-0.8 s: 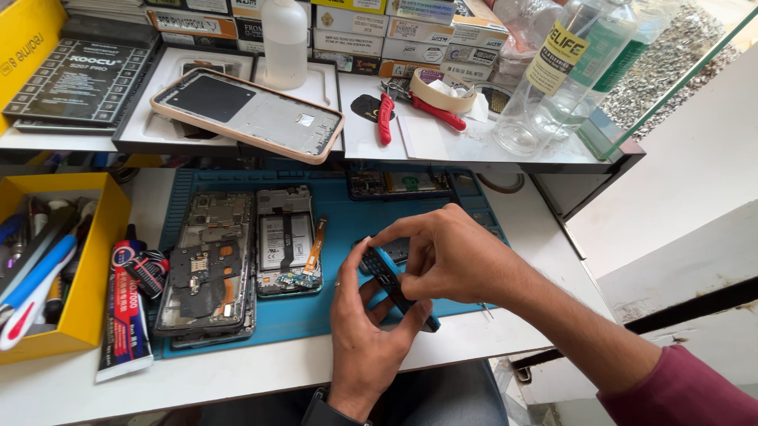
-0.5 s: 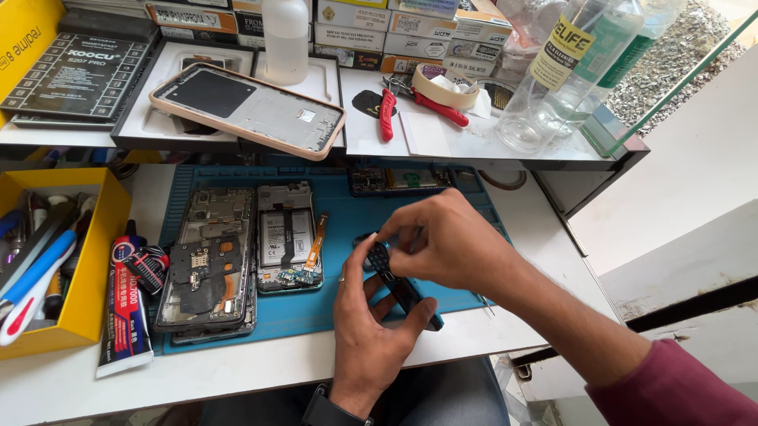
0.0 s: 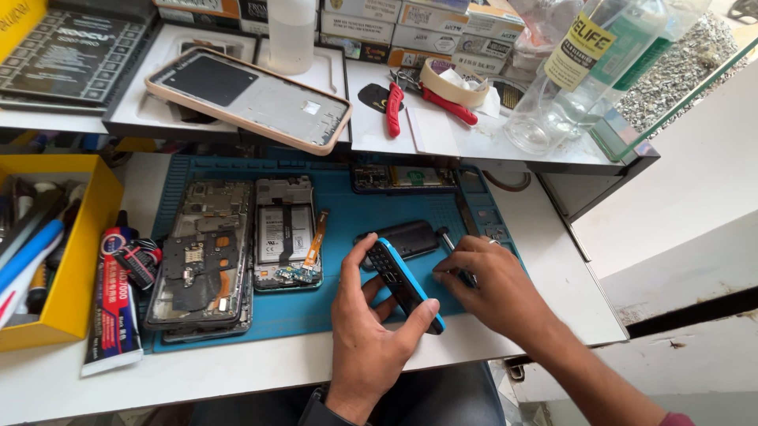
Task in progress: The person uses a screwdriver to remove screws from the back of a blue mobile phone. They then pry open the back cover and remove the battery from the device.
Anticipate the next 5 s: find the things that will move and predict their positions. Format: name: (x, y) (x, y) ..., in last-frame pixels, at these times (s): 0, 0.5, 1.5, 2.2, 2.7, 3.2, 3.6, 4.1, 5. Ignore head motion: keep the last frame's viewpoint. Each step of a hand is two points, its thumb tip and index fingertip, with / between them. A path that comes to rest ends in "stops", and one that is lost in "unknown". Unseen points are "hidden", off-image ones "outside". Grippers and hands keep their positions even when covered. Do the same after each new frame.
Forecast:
blue phone body with screen: (410, 282) (408, 282) (418, 288) (418, 270) (439, 244) (444, 249) (475, 243) (488, 247) (479, 247)
black phone front cover with keypad: (397, 285) (401, 283) (425, 315) (419, 296) (421, 288) (419, 289) (410, 279) (405, 245) (413, 241)
left hand: (431, 303)/(378, 238) (429, 302)/(369, 235) (352, 267)/(415, 281) (370, 270)/(403, 262) (373, 264)/(397, 263) (414, 287)/(400, 264) (403, 282)/(382, 247) (409, 250)/(383, 226) (392, 261)/(373, 209)
right hand: (439, 277)/(438, 271) (427, 239)/(425, 237) (410, 331)/(419, 263) (434, 297)/(425, 261) (453, 253)/(437, 248) (444, 259)/(442, 264) (483, 245)/(471, 246) (498, 252)/(485, 250) (490, 253)/(476, 253)

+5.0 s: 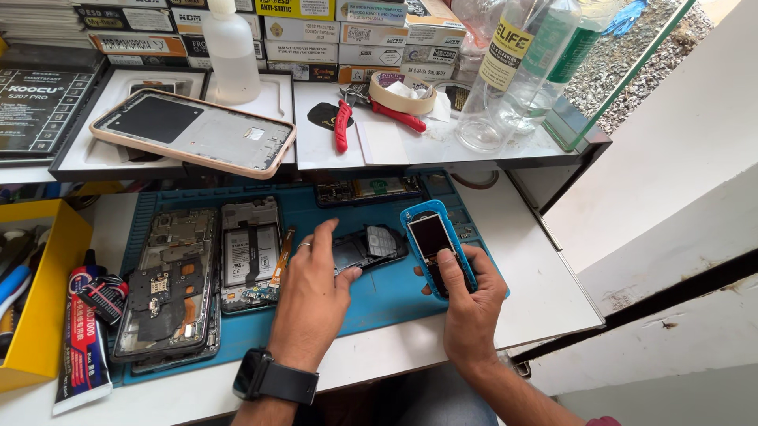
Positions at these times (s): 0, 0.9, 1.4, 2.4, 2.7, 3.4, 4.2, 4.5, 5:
blue phone body with screen: (437, 248) (372, 303) (348, 295) (352, 295) (367, 289) (364, 283) (371, 285) (385, 292) (390, 296)
black phone front cover with keypad: (365, 250) (340, 255) stops
left hand: (356, 271)/(332, 221) (346, 278)/(380, 273) (326, 282)/(342, 281) (365, 297)/(344, 272) (379, 306)/(354, 270) (367, 302)/(344, 264) (369, 309)/(341, 252) (378, 318)/(352, 253) (379, 326)/(361, 256)
right hand: (446, 253)/(437, 254) (400, 291)/(379, 324) (425, 285)/(425, 278) (393, 321)/(393, 313) (399, 322)/(396, 316) (394, 325)/(393, 311) (403, 317)/(399, 306) (411, 295)/(415, 268) (409, 293)/(412, 262)

